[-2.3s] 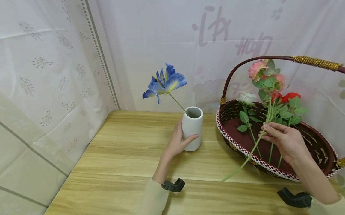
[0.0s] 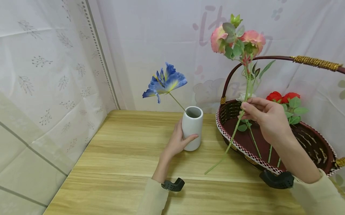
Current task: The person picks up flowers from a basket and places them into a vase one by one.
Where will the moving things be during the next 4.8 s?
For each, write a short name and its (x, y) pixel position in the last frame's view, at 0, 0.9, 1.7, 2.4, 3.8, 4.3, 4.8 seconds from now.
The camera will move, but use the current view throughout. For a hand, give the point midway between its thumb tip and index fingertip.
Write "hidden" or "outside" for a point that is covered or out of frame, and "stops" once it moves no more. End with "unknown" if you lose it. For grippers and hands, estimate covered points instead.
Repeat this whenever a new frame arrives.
pink flower sprig: (247, 69) (257, 41) (252, 34) (230, 41) (189, 59) (179, 68) (177, 68)
right hand: (240, 105) (242, 66) (236, 56) (217, 68) (191, 88) (187, 96) (187, 102)

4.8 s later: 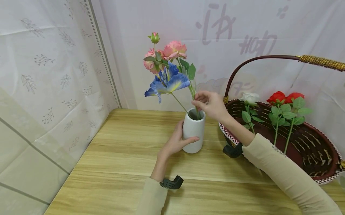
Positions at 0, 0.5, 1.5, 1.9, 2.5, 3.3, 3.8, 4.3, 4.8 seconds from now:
pink flower sprig: (180, 67) (181, 69) (162, 78) (172, 79) (170, 78) (173, 77) stops
right hand: (189, 102) (189, 104) (185, 104) (187, 105) (190, 107) (197, 108) (201, 110) (207, 113) (220, 112)

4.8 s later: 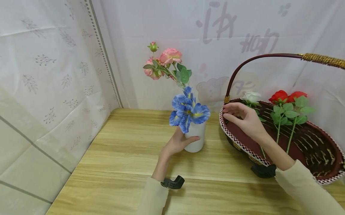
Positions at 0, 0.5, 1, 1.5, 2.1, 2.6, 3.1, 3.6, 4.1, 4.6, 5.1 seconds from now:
white rose: (252, 108) (252, 108) (252, 108) (252, 108) (252, 108) (252, 108) (252, 108) (252, 119) (251, 119) (251, 117) (255, 112)
right hand: (221, 112) (235, 111) (246, 110) (250, 107) (253, 110) (253, 116) (251, 121) (250, 125) (251, 125) (250, 123) (251, 115)

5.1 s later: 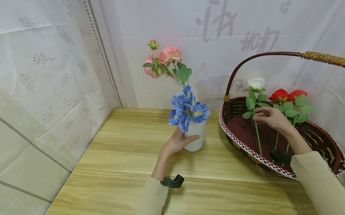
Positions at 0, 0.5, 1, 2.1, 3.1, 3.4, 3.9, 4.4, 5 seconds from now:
white rose: (254, 111) (263, 102) (265, 99) (254, 102) (237, 103) (233, 97) (231, 84) (234, 69) (241, 56)
right hand: (250, 114) (258, 104) (261, 99) (250, 106) (232, 109) (229, 104) (226, 93) (227, 80) (229, 68)

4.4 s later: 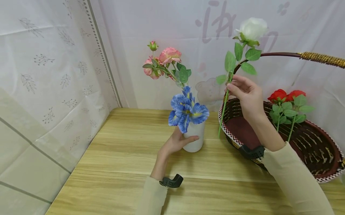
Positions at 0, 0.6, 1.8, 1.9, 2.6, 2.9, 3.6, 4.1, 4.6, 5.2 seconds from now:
white rose: (233, 70) (239, 57) (235, 57) (232, 58) (220, 66) (215, 71) (208, 78) (206, 80) (201, 82) (200, 82)
right hand: (226, 80) (228, 68) (220, 70) (219, 71) (210, 77) (206, 81) (202, 87) (199, 89) (196, 92) (195, 95)

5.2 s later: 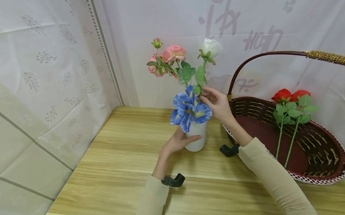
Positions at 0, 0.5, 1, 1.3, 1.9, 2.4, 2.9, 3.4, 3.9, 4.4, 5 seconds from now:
right hand: (198, 94) (197, 97) (197, 99) (197, 100) (198, 102) (201, 103) (205, 106) (213, 107) (228, 105) (244, 105) (261, 103)

